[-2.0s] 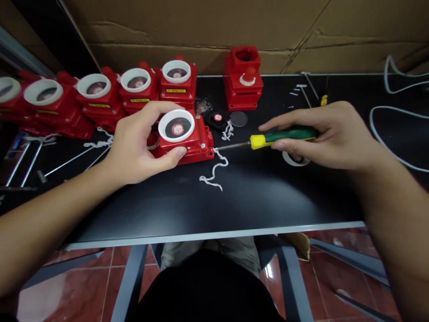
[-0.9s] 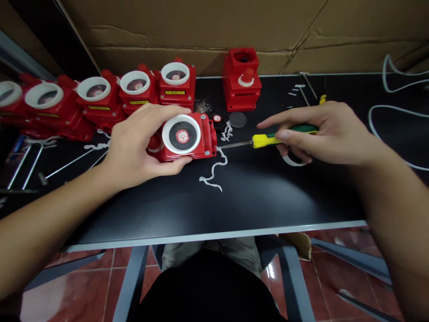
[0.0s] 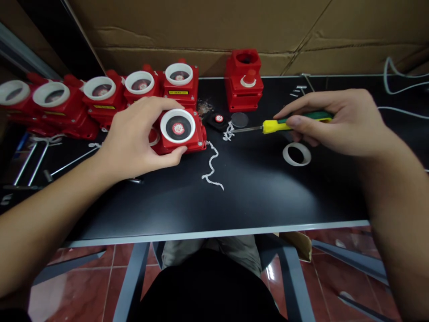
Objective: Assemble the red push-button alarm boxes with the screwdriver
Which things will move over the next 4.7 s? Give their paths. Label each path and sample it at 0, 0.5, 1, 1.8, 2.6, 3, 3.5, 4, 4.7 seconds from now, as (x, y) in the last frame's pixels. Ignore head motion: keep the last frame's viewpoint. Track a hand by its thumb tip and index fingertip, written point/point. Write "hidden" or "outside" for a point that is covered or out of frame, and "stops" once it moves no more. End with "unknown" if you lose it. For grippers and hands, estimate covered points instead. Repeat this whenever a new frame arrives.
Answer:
red alarm box with white ring: (176, 134) (154, 143) stops
green and yellow screwdriver: (279, 124) (270, 128) (236, 150) (230, 147) stops
white string: (212, 168) (218, 186) (206, 190) (207, 180) (211, 174) (208, 174) (202, 175) (213, 169) (227, 162)
metal T-handle key: (309, 82) (309, 82) (309, 82) hidden (327, 78) (299, 87) (238, 139) (239, 159) (234, 161)
left hand: (180, 149)/(180, 113) (207, 184)/(215, 178) (215, 185)/(215, 195) (231, 186)/(228, 193) (232, 184)/(234, 183) (245, 161)/(223, 175) (235, 142)/(218, 172) (238, 159)/(223, 169) (245, 160)/(224, 169)
right hand: (277, 124)/(271, 122) (266, 137)/(253, 128) (233, 158)/(235, 151) (304, 73)/(301, 88) (310, 69)/(317, 76) (296, 81)/(306, 87) (235, 148)/(231, 153) (244, 158)/(239, 169) (239, 163)/(237, 175)

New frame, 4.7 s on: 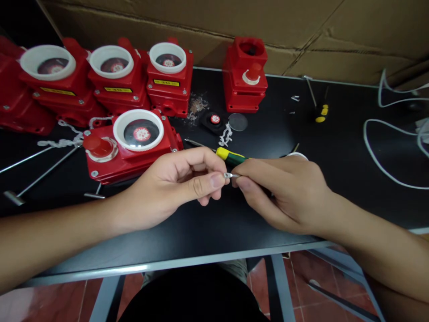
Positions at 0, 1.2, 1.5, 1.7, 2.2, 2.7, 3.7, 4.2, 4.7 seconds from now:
white string: (225, 176) (195, 191) (199, 203) (227, 203) (218, 201) (225, 183) (230, 183) (226, 173) (226, 179)
metal T-handle key: (233, 176) (230, 196) (232, 200) (230, 203) (235, 197) (241, 189) stops
left hand: (250, 181)/(222, 188) (225, 194)/(211, 208) (224, 197)/(212, 212) (221, 198)/(215, 209) (224, 185)/(208, 201) (220, 178)/(206, 192) (226, 196)/(240, 202) (225, 184)/(238, 189) (225, 190)/(235, 193)
right hand: (240, 180)/(236, 193) (235, 193)/(240, 200) (236, 200)/(248, 207) (233, 203)/(251, 213) (234, 199)/(250, 209) (231, 184)/(224, 168) (227, 181)/(230, 180) (240, 175)/(227, 164) (232, 178)/(237, 176)

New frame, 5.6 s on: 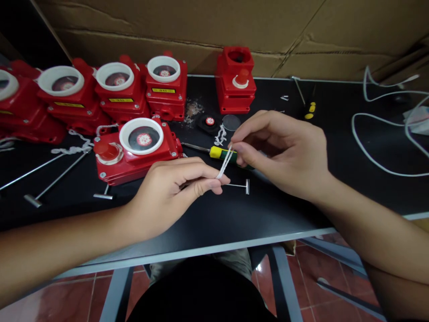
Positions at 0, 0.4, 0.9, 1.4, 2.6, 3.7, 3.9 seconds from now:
white string: (225, 163) (214, 159) (215, 171) (216, 163) (218, 169) (222, 172) (222, 174)
left hand: (218, 180)/(228, 185) (215, 168)/(225, 161) (223, 177)/(219, 185) (227, 170)/(220, 173) (229, 174)/(221, 182) (224, 183)/(228, 190) (226, 184)/(226, 190)
right hand: (231, 150)/(233, 150) (229, 176)/(234, 184) (225, 186)/(229, 191) (221, 182)/(226, 172) (223, 177)/(223, 179) (214, 188)/(228, 178) (215, 190)/(227, 186)

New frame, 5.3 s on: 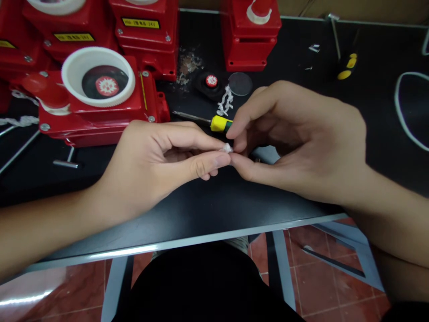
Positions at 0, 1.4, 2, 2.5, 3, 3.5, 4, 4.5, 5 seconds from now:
white string: (227, 148) (222, 154) (224, 154) (224, 153) (224, 155) (227, 152) (225, 153) (225, 159) (224, 159)
left hand: (243, 161)/(232, 171) (234, 171)/(223, 178) (229, 165)/(224, 172) (243, 168)/(229, 143) (224, 163)/(221, 167) (246, 174)/(227, 165) (246, 181)/(225, 167) (231, 181)/(223, 170) (240, 182)/(224, 172)
right hand: (220, 164)/(236, 145) (224, 170)/(231, 167) (205, 172)/(239, 166) (208, 168)/(237, 170) (206, 187)/(231, 163) (199, 184)/(237, 167) (208, 185)/(234, 162) (207, 170)/(232, 158) (214, 191)/(248, 161)

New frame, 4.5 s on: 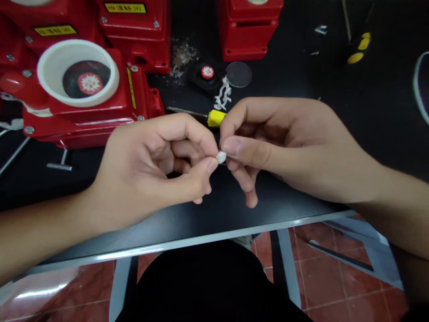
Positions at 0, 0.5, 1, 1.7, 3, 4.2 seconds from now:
white string: (221, 157) (220, 158) (232, 143) (245, 125) (221, 134) (232, 147)
left hand: (229, 181)/(219, 169) (238, 182)/(220, 172) (216, 171)/(223, 162) (227, 165)/(238, 177) (240, 155)/(235, 147) (223, 152)/(228, 158)
right hand: (199, 172)/(228, 156) (208, 194)/(245, 159) (209, 141)/(249, 145) (251, 59)/(271, 59) (226, 136)/(233, 135) (251, 191)/(229, 131)

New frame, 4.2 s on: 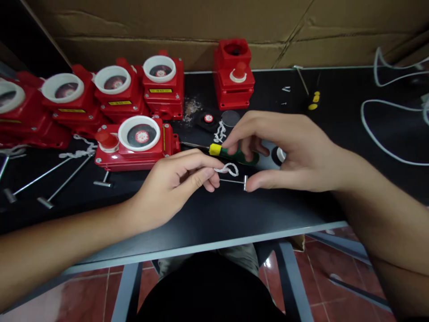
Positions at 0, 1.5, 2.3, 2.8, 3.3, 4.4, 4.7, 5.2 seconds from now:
white string: (228, 169) (213, 161) (220, 181) (220, 183) (216, 173) (223, 176) (224, 176) (224, 182)
left hand: (222, 173)/(226, 177) (214, 165)/(224, 166) (224, 183)/(222, 190) (223, 186)/(224, 193) (221, 178)/(218, 188) (236, 180)/(222, 187) (231, 180)/(222, 188) (229, 190)/(219, 194)
right hand: (239, 198)/(225, 159) (220, 170)/(225, 174) (222, 185)/(230, 192) (222, 185)/(232, 193) (220, 176)/(223, 177) (226, 173)/(231, 182) (225, 175)/(230, 182) (224, 180)/(232, 193)

